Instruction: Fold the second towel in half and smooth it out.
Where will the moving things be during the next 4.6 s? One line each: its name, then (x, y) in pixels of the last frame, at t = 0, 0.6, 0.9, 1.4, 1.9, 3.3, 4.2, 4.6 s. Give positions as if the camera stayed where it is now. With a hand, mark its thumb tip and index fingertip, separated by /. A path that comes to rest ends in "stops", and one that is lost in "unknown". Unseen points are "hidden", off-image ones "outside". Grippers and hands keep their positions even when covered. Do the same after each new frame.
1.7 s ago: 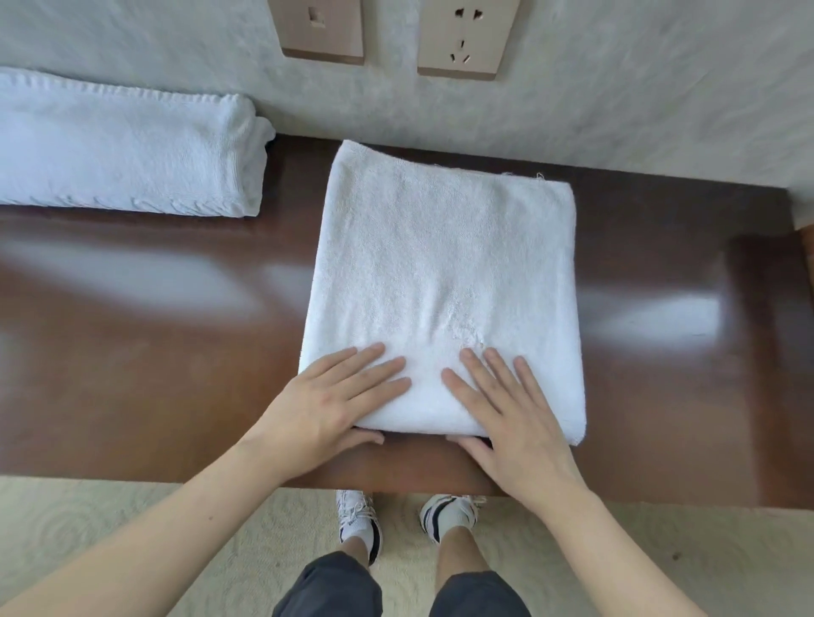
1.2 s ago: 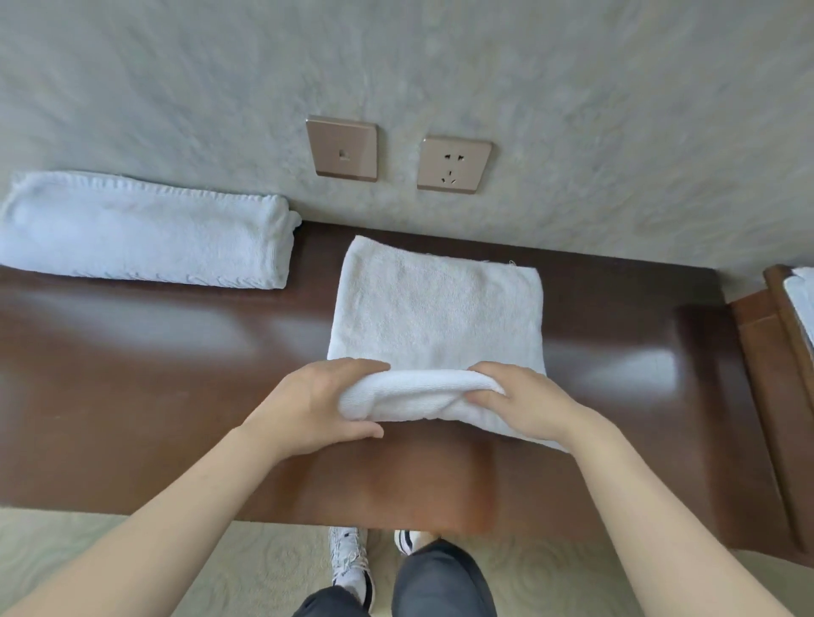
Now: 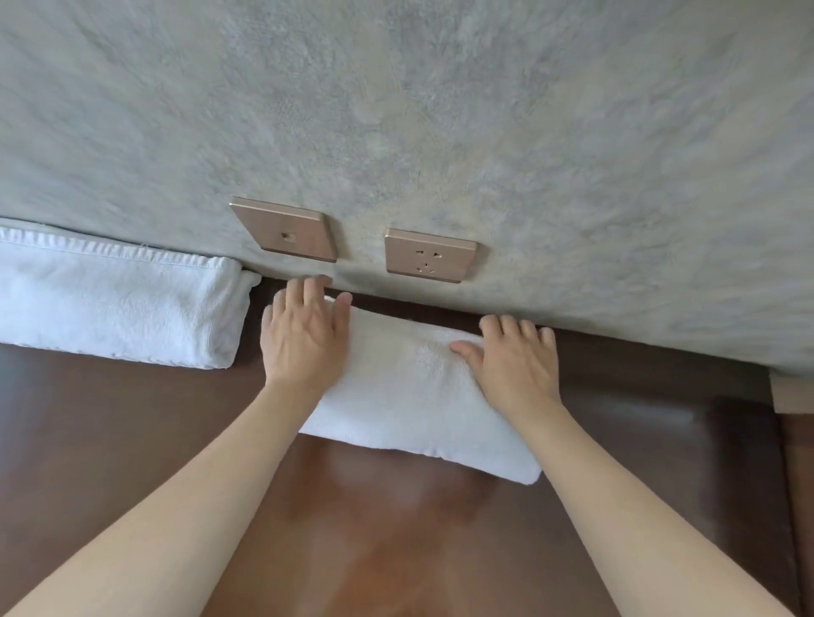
white terry towel: (413, 388) (415, 388) (418, 391) (413, 395) (410, 393) (408, 528) (278, 451) (5, 347)
left hand: (345, 294)/(324, 292) (394, 346)/(385, 314) (382, 329)/(367, 310) (352, 323)/(347, 327) (340, 312)/(341, 331) (370, 594)/(357, 542) (217, 447)/(237, 378) outside
right hand: (458, 341)/(490, 346) (463, 373)/(474, 336) (483, 367)/(490, 331) (493, 363)/(488, 335) (497, 359)/(488, 334) (419, 524)/(437, 500) (322, 471)/(330, 406) (43, 338)/(66, 284)

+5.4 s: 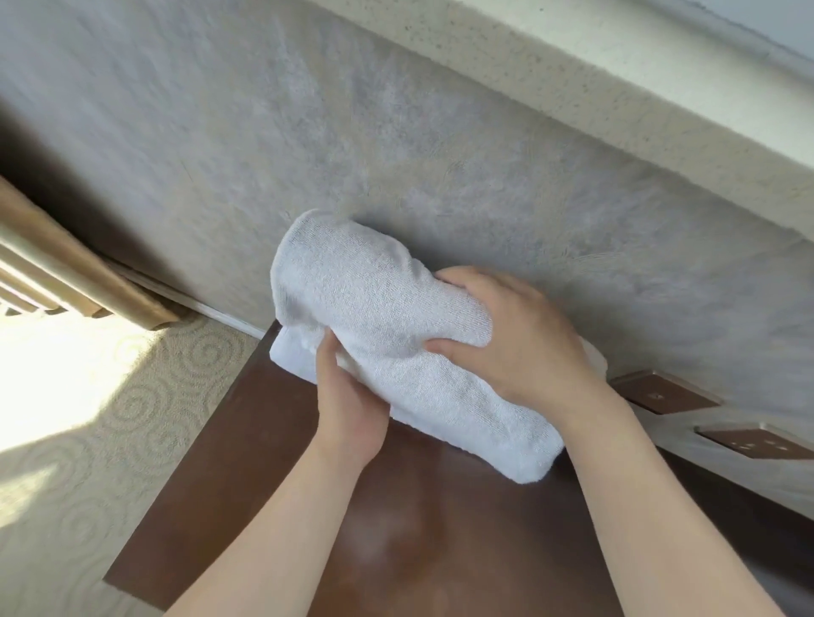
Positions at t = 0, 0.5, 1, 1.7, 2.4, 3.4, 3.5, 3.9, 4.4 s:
white terry towel: (426, 324) (434, 358) (441, 384) (438, 355) (439, 352) (448, 359) (444, 359) (452, 373) (450, 371)

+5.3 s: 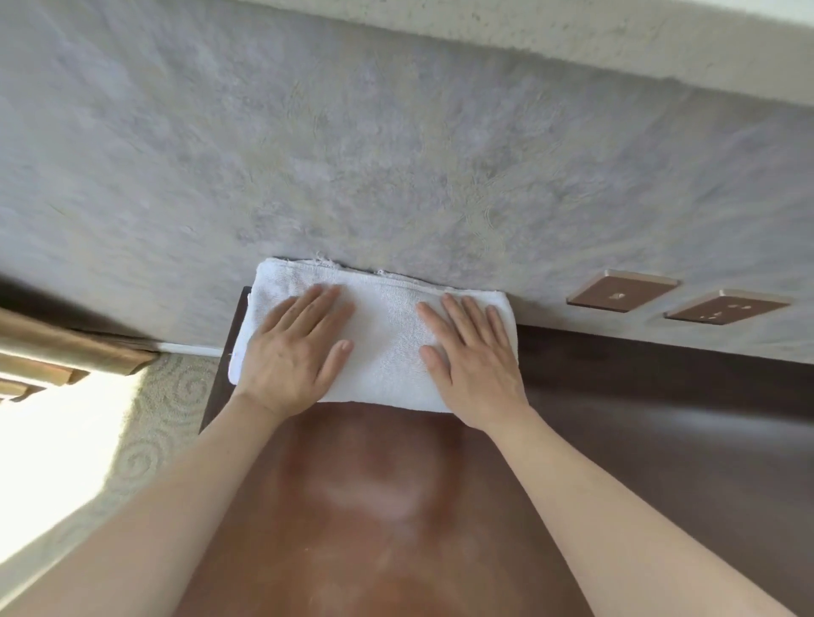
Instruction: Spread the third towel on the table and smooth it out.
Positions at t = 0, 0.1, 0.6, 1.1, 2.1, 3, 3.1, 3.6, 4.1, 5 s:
white towel with frayed edges: hidden hidden outside outside outside outside outside outside outside (615, 468)
left hand: (344, 331)/(344, 305) (388, 338)/(378, 309) (649, 425)/(589, 346) outside outside outside outside outside outside outside
right hand: (427, 346)/(426, 306) (439, 347)/(438, 306) (667, 424)/(660, 372) outside outside outside outside outside outside outside

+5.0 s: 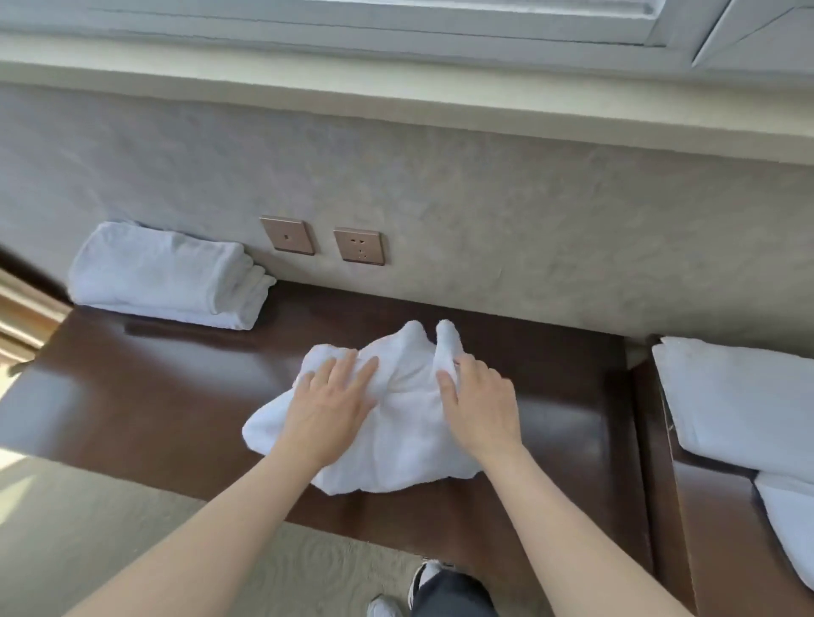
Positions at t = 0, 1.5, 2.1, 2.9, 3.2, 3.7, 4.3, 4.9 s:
white towel with frayed edges: (388, 413) (328, 388) (285, 395) (290, 406) (289, 405) (313, 402) (312, 398) (323, 399)
left hand: (371, 400)/(368, 364) (271, 347)/(267, 351) (226, 381)/(205, 410) (211, 402)/(215, 377) (208, 401)/(209, 386) (192, 409)/(185, 414) (235, 359)/(230, 344) (253, 358)/(258, 343)
right hand: (445, 370)/(458, 373) (259, 322)/(277, 357) (220, 324)/(242, 328) (229, 376)/(240, 366) (225, 367)/(231, 356) (229, 385)/(237, 358) (255, 398)/(271, 367) (267, 388)/(279, 361)

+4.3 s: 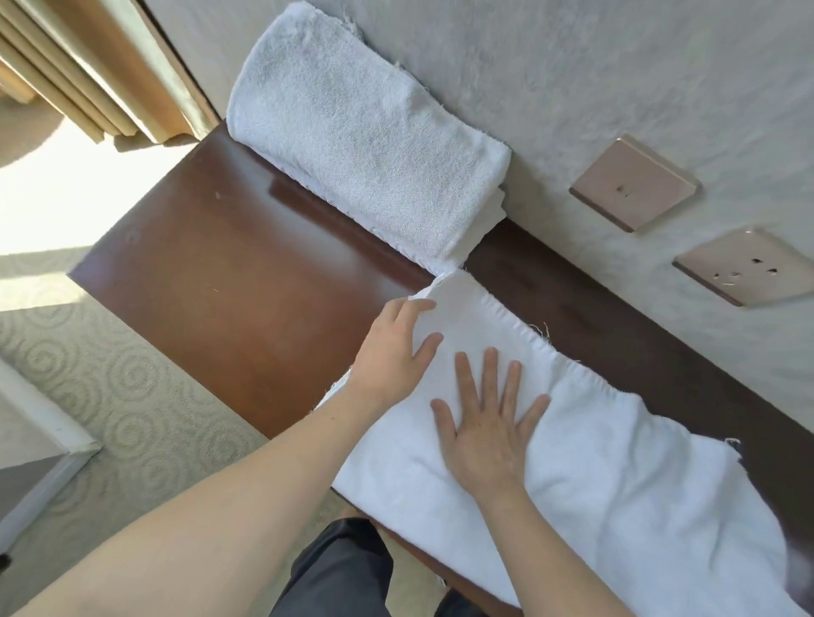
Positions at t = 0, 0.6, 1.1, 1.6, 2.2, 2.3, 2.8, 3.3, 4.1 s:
white towel with frayed edges: (547, 464) (556, 468) (545, 465) (538, 461) (561, 476) (561, 480) (577, 491) (598, 501) (594, 511)
left hand: (437, 335)/(431, 304) (458, 342)/(471, 321) (531, 393)/(528, 352) (638, 474)/(656, 440) (637, 473)/(657, 440) (635, 472)/(656, 440) (635, 471)/(655, 439) (637, 472)/(653, 435) (648, 479)/(650, 430)
right hand: (442, 398)/(467, 356) (460, 390)/(480, 351) (628, 466)/(652, 441) (721, 546)/(740, 531) (727, 568)/(754, 566) (712, 565)/(742, 561) (787, 577)/(758, 573) (768, 597)/outside outside

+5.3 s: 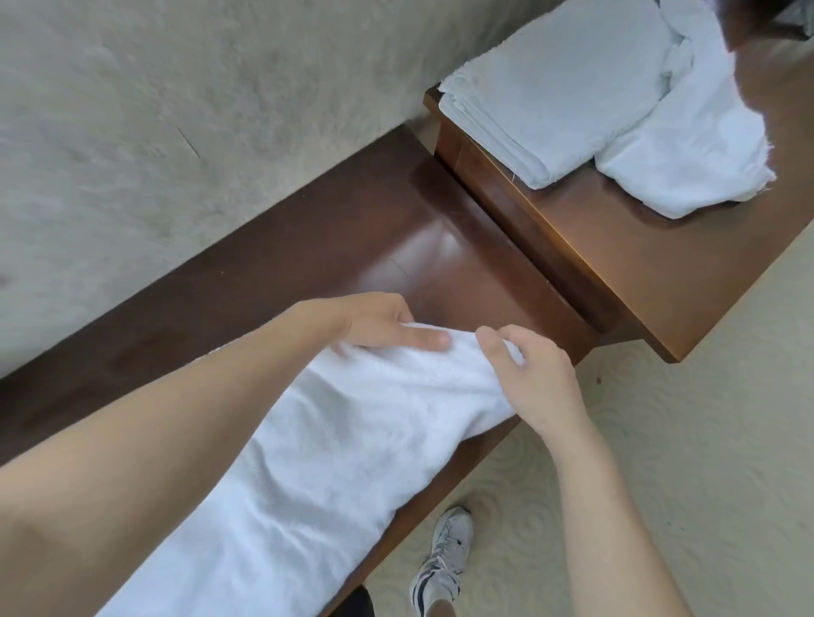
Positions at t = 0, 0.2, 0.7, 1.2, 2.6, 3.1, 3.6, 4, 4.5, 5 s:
white towel with frayed edges: (299, 483) (297, 475) (324, 431) (285, 444) (228, 462) (187, 528) (203, 519) (228, 482) (293, 407) (324, 363)
left hand: (454, 336)/(390, 350) (419, 362)/(392, 350) (385, 267)/(383, 239) (367, 297)/(339, 291) (387, 335)/(363, 295) (407, 442)/(344, 450) (372, 386)/(339, 425) (383, 328)/(336, 369) (402, 219)/(359, 243) (406, 227)/(394, 215)
right hand: (482, 331)/(486, 362) (456, 352)/(504, 378) (473, 337)/(496, 369) (451, 308)/(461, 322) (363, 280)/(355, 277) (296, 361)/(306, 330) (322, 326)/(311, 314) (379, 245)/(366, 242) (388, 197)/(379, 184) (392, 223)/(392, 230)

